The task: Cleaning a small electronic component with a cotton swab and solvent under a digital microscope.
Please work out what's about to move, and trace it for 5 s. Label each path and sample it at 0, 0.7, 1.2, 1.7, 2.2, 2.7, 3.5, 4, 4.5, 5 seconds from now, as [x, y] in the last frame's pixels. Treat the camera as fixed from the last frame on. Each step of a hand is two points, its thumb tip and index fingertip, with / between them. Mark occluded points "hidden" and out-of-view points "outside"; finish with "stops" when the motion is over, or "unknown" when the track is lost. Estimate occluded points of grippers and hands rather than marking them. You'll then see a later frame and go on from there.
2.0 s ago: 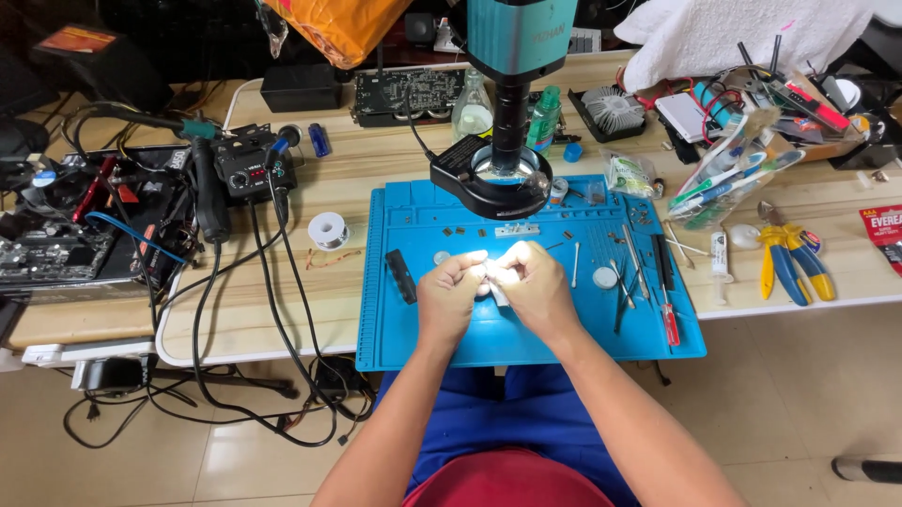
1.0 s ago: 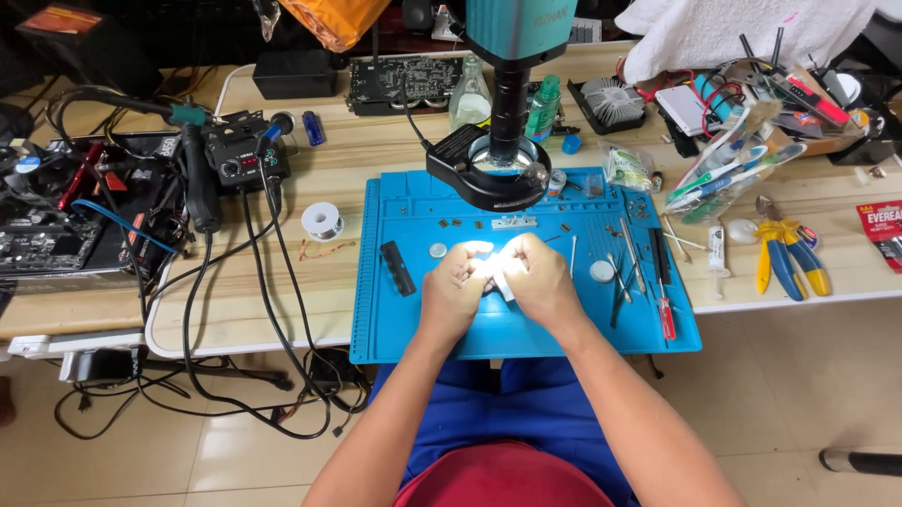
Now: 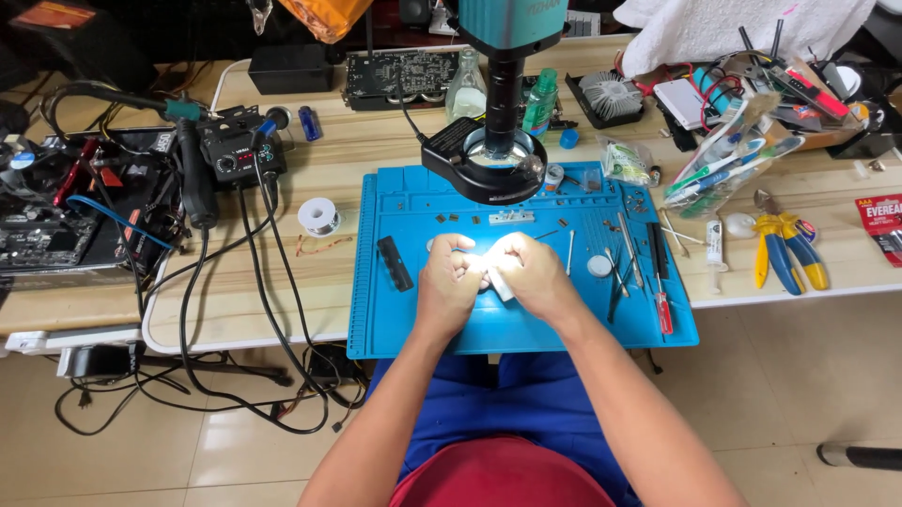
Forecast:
white cleaning wipe: [500, 280] [507, 273] [419, 281] [313, 290] stops
white cotton swab: [569, 252] [569, 252] [569, 252] [569, 252] [562, 246] [554, 239] [578, 189] [566, 71] [552, 88] [538, 104]
clear solvent bottle with yellow label: [467, 92] [467, 92] [467, 92] [467, 92] [467, 92] [467, 92] hidden hidden hidden [504, 111]
left hand: [475, 272]/[471, 247] [470, 267]/[466, 245] [483, 261]/[481, 241] [478, 261]/[483, 255] [483, 266]/[489, 250] [485, 266]/[489, 251] [506, 229]/[487, 218] [496, 121]/[477, 108] [469, 123]/[461, 102] [461, 106]/[455, 66]
right hand: [495, 262]/[495, 263] [510, 248]/[512, 268] [397, 306]/[384, 301] [392, 322]/[385, 303] [563, 243]/[576, 242] [556, 246]/[559, 250] [597, 186]/[601, 181] [576, 71]/[578, 68] [549, 69]/[549, 62] [537, 95]/[535, 105]

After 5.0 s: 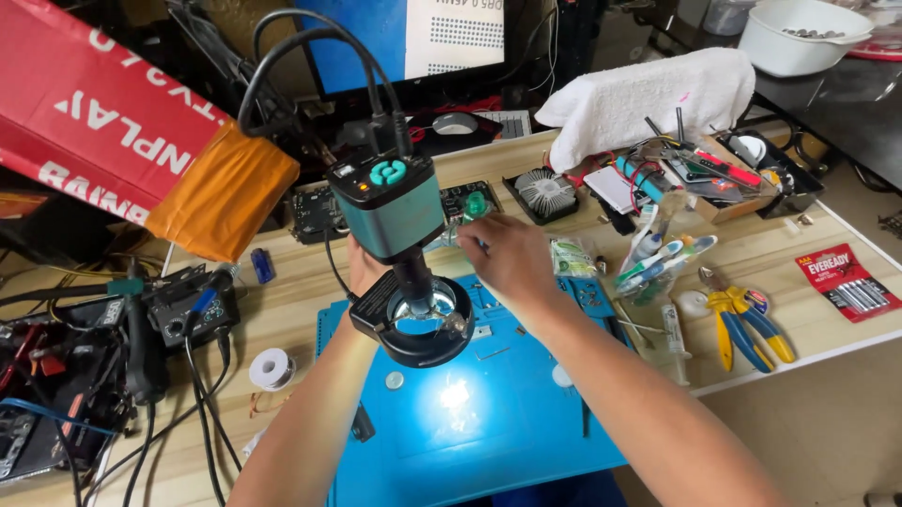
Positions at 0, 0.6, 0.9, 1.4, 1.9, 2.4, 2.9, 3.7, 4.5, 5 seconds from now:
white cotton swab: [465, 239] [456, 244] [476, 239] [499, 374] [506, 386] [502, 381] [489, 401] [487, 393] [485, 403] [489, 400]
clear solvent bottle with yellow label: [441, 237] [431, 245] [421, 244] [407, 247] [388, 251] stops
left hand: [400, 239]/[389, 204] [421, 235]/[401, 199] [410, 248]/[385, 215] [413, 236]/[378, 214] [454, 402]/[442, 398] [450, 401]/[446, 403] [452, 403]/[456, 386] [447, 412]/[451, 379] [446, 406]/[456, 390] [442, 413]/[454, 380]
right hand: [463, 230]/[463, 239] [466, 241]/[464, 249] [491, 247]/[491, 239] [509, 382]/[503, 371] [517, 393]/[513, 388] [511, 389]/[500, 382] [488, 404]/[489, 406] [485, 398]/[488, 402] [480, 408]/[484, 413] [485, 405]/[491, 410]

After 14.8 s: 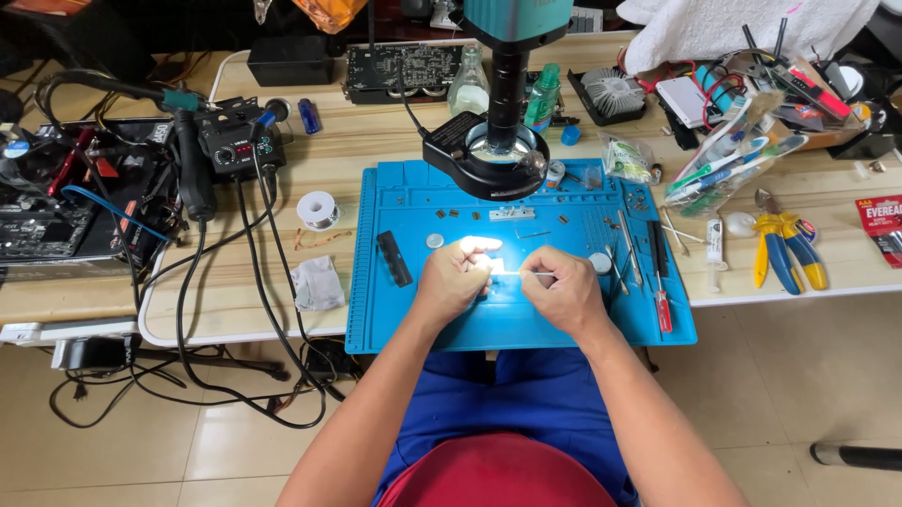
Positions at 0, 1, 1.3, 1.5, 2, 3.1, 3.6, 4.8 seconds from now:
right hand: [526, 273]/[527, 279] [522, 273]/[524, 278] [522, 273]/[524, 277] [519, 276]/[522, 279] [524, 269]/[524, 272] [522, 275]/[525, 281] [537, 267]/[537, 271] [512, 270]/[513, 263]

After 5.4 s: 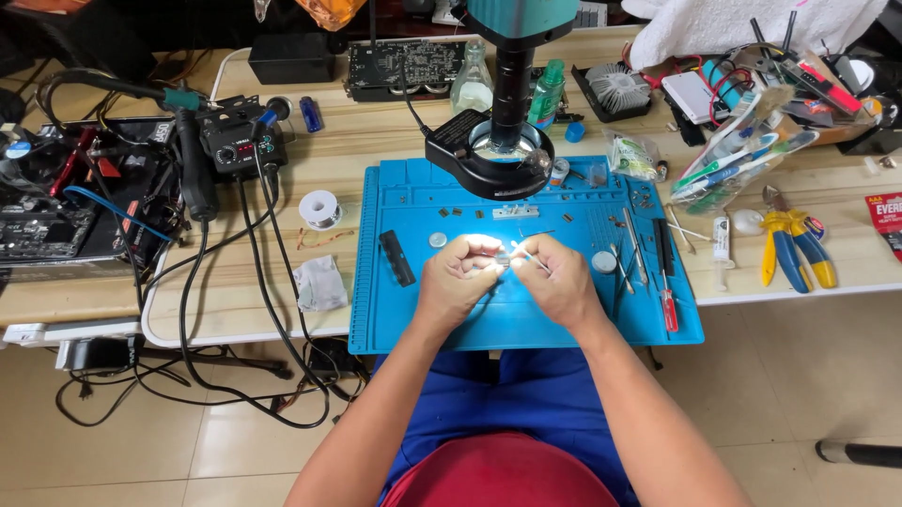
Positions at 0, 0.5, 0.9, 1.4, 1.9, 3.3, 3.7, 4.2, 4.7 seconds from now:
white cleaning wipe: [320, 283] [320, 283] [320, 283] [320, 283] [320, 283] [320, 283] [340, 275] [496, 262] [510, 254]
white cotton swab: [534, 259] [528, 256] [519, 262] [521, 268] [531, 270] [572, 234] stops
left hand: [497, 270]/[494, 244] [495, 266]/[497, 251] [483, 256]/[479, 236] [485, 253]/[481, 240] [495, 258]/[489, 240] [495, 263]/[500, 257] [494, 256]/[500, 247] [487, 265]/[489, 249] [491, 255]/[496, 252]
right hand: [517, 265]/[518, 261] [514, 263]/[514, 262] [521, 264]/[524, 267] [524, 270]/[527, 273] [528, 271]/[526, 266] [318, 287]/[314, 280] [345, 279]/[329, 274] [502, 262]/[496, 266] [506, 258]/[511, 270]

